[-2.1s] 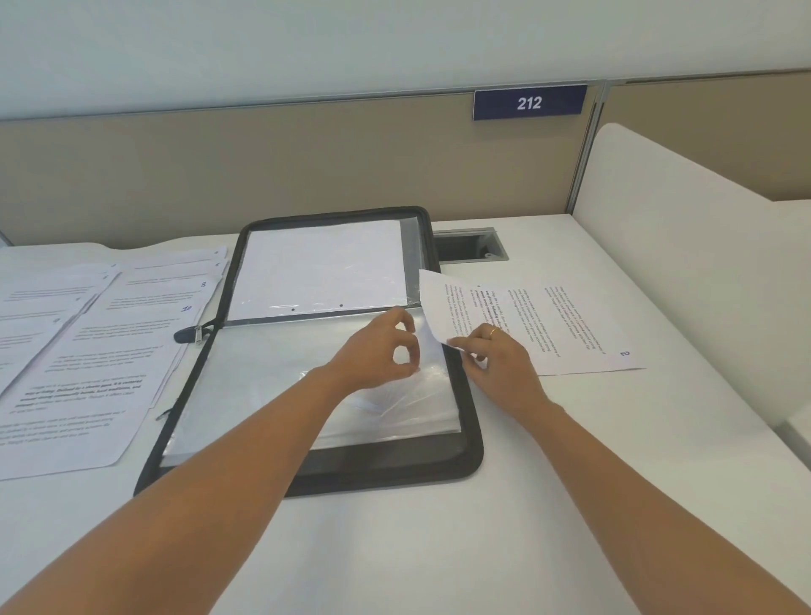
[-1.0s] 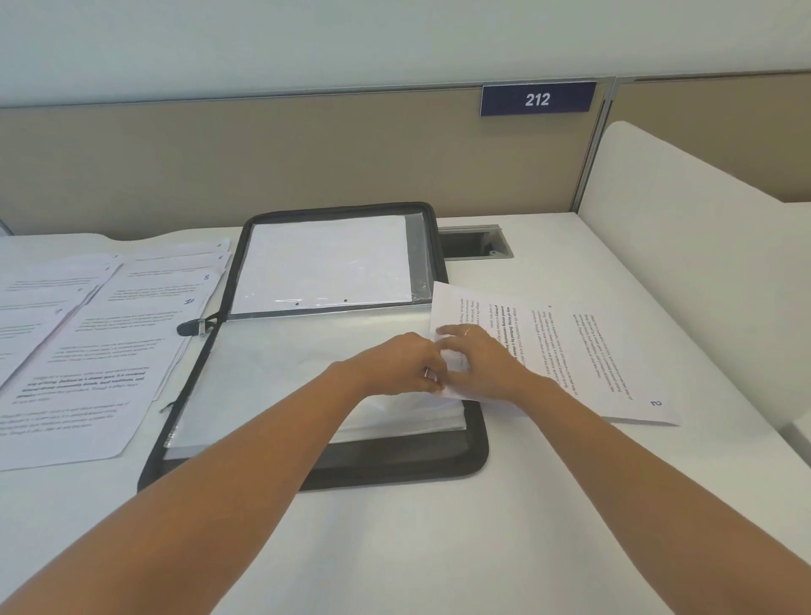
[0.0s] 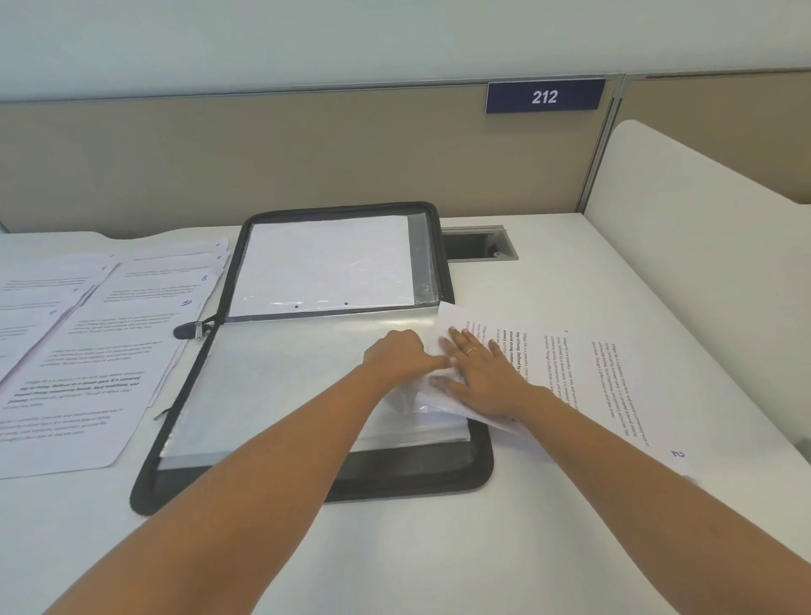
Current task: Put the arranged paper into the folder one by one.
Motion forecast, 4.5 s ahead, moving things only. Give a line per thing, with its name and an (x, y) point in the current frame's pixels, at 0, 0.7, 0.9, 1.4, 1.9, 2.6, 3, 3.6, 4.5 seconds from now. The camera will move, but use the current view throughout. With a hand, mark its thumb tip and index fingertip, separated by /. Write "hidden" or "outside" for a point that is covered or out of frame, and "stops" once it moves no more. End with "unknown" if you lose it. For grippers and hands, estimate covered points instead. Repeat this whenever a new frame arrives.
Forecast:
printed sheet numbered 2: (555, 383) (539, 369) (546, 377) (549, 383) (545, 379) (526, 367) (523, 362) (512, 360) (501, 366)
left hand: (449, 353)/(417, 371) (437, 344)/(421, 370) (442, 351)/(424, 373) (427, 358)/(417, 363) (429, 347)/(420, 368) (396, 322)/(392, 350) (407, 381)/(410, 346) (416, 405)/(413, 345) (418, 413)/(418, 356)
right hand: (432, 376)/(440, 335) (427, 375)/(419, 351) (436, 368)/(430, 349) (450, 361)/(437, 343) (434, 390)/(428, 343) (425, 350)/(413, 341) (413, 397)/(400, 344) (419, 402)/(404, 343) (416, 375)/(414, 354)

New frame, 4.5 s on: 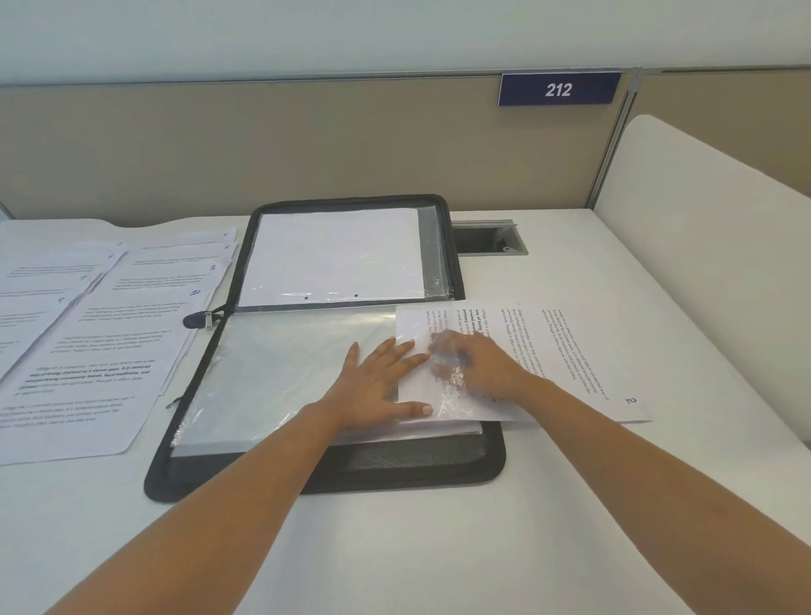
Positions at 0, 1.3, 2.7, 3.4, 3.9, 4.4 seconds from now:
printed sheet numbered 2: (513, 360) (468, 358) (395, 359) (328, 366) (320, 365) (323, 361)
clear plastic sleeve: (329, 375) (329, 372) (330, 370) (334, 369) (334, 367) (340, 359)
left hand: (432, 405)/(429, 349) (441, 387)/(429, 342) (441, 386)/(430, 342) (433, 364)/(429, 335) (409, 346)/(408, 324) (404, 404)/(408, 344)
right hand: (428, 368)/(425, 347) (480, 339)/(489, 319) (503, 342)/(503, 334) (437, 324)/(443, 335) (427, 349)/(444, 338) (439, 329)/(458, 327)

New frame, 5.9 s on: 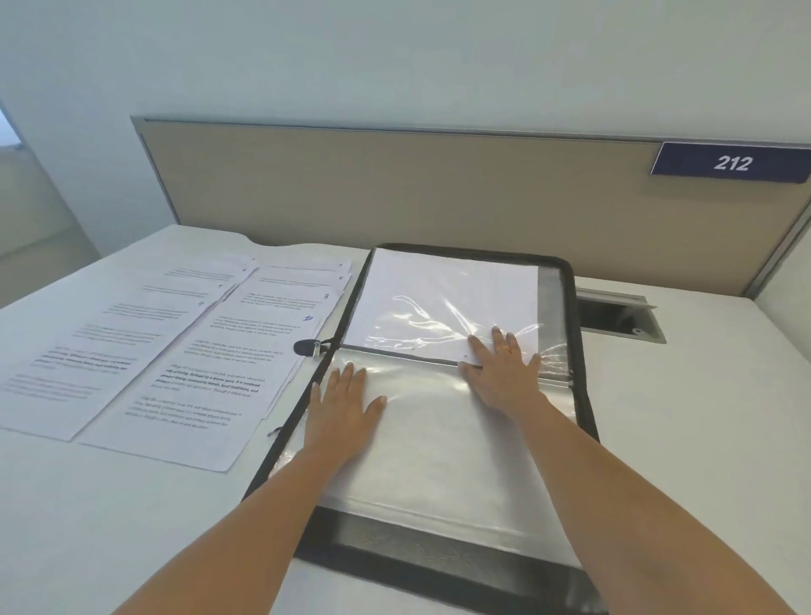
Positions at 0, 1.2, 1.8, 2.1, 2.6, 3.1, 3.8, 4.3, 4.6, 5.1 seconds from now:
printed sheet numbered 2: (446, 308) (511, 325) stops
printed sheet numbered 3: hidden (226, 260) (226, 260) (226, 260) (227, 260) (225, 260) (233, 294) (206, 283) (210, 278) (240, 254)
clear plastic sleeve: (460, 311) (529, 331) stops
left hand: (379, 392)/(360, 360) (187, 360)/(184, 342) (155, 295)/(158, 284) (187, 283)/(189, 268) (184, 287)/(188, 271) (180, 288)/(184, 271) (179, 287)/(183, 272) (173, 284)/(179, 271) (175, 285)/(180, 272) (182, 283)/(184, 266)
right hand: (463, 360)/(471, 335) (287, 338)/(299, 332) (206, 294)/(218, 289) (246, 262)/(246, 253) (246, 264)/(257, 251) (240, 263)/(256, 250) (231, 274)/(238, 277) (208, 253)/(206, 253) (223, 246)/(222, 244) (283, 227)/(284, 222)

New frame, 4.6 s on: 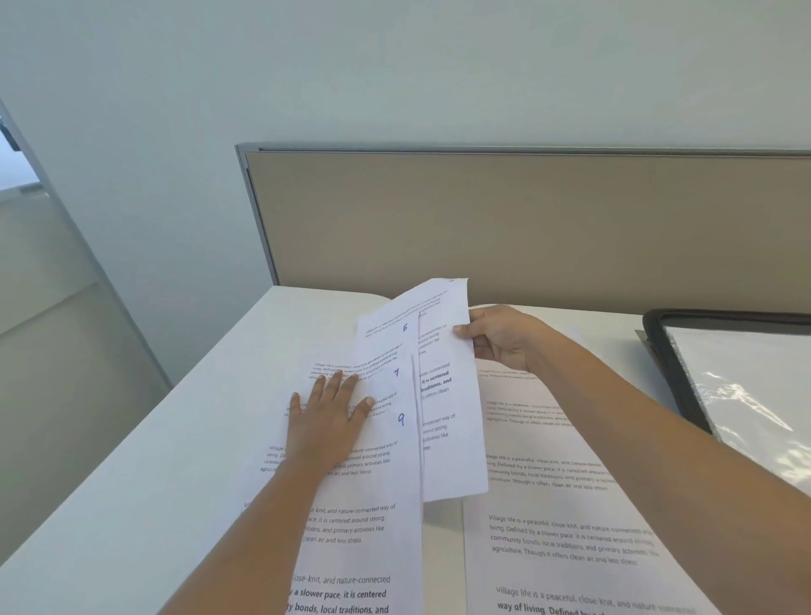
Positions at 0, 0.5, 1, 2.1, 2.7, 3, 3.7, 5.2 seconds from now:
printed sheet numbered 3: (444, 387) (543, 359) (717, 341) outside outside outside outside outside
left hand: (366, 396)/(353, 369) (389, 394)/(371, 363) (609, 435)/(549, 426) outside outside outside outside outside
right hand: (452, 334)/(438, 328) (599, 310)/(599, 302) outside outside outside outside outside outside

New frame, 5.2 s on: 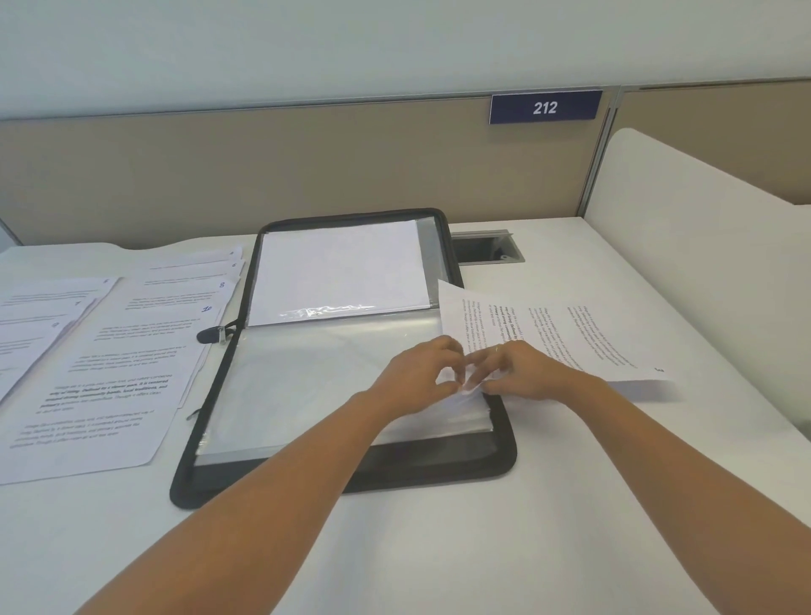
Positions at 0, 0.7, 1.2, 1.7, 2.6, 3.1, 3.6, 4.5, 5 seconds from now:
printed sheet numbered 3: (547, 337) (554, 353) (556, 363) (548, 357) (534, 359) (530, 357) (528, 351) (512, 355) (504, 358)
clear plastic sleeve: (345, 385) (345, 381) (346, 377) (348, 375) (349, 372) (350, 372) (349, 368) (343, 374) (341, 374)
left hand: (463, 380)/(462, 377) (463, 392)/(465, 390) (453, 377)/(468, 374) (458, 375)/(472, 373) (464, 375)/(473, 376) (464, 379)/(455, 353) (428, 341)/(436, 331) (418, 395)/(424, 355) (416, 394)/(422, 356)
right hand: (475, 386)/(461, 386) (451, 371)/(448, 349) (442, 379)/(441, 370) (448, 373)/(438, 352) (443, 376)/(421, 349) (430, 380)/(400, 328) (425, 370)/(412, 339) (428, 404)/(408, 353) (427, 387)/(415, 350)

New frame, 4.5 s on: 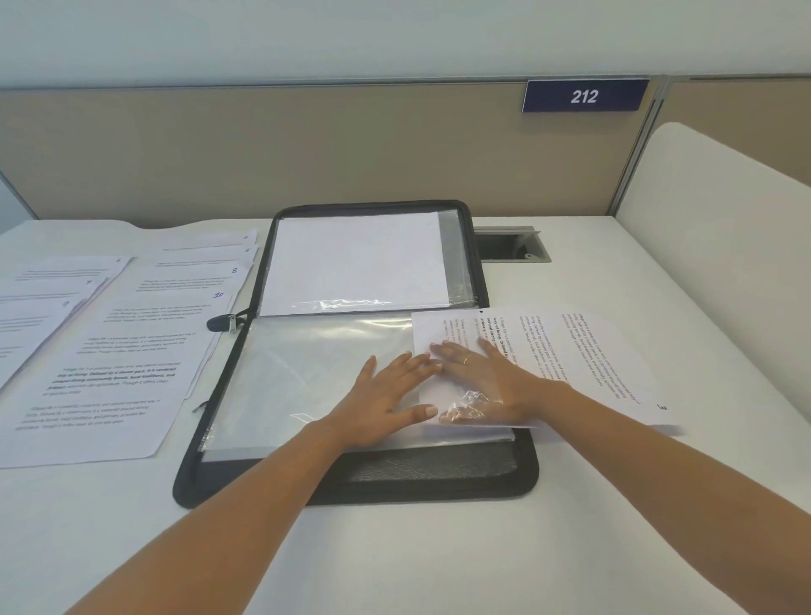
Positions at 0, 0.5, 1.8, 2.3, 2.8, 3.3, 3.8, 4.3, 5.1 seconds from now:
printed sheet numbered 3: (539, 366) (529, 368) (484, 377) (456, 375) (419, 375) (338, 380) (337, 380) (315, 351) (356, 277)
clear plastic sleeve: (360, 383) (357, 381) (355, 382) (354, 382) (353, 383) (353, 381) (354, 380) (344, 346) (373, 275)
left hand: (437, 405)/(443, 359) (434, 402)/(440, 360) (451, 409)/(445, 359) (452, 408)/(445, 359) (453, 407)/(445, 358) (457, 403)/(444, 356) (413, 416)/(416, 362) (381, 326)/(387, 321) (326, 261)/(329, 209)
right hand: (446, 414)/(425, 355) (444, 394)/(433, 353) (480, 355)/(489, 329) (520, 351)/(540, 334) (515, 355)/(521, 345) (451, 331)/(456, 343) (463, 342)/(465, 340) (516, 281)/(509, 317) (366, 307)/(366, 281)

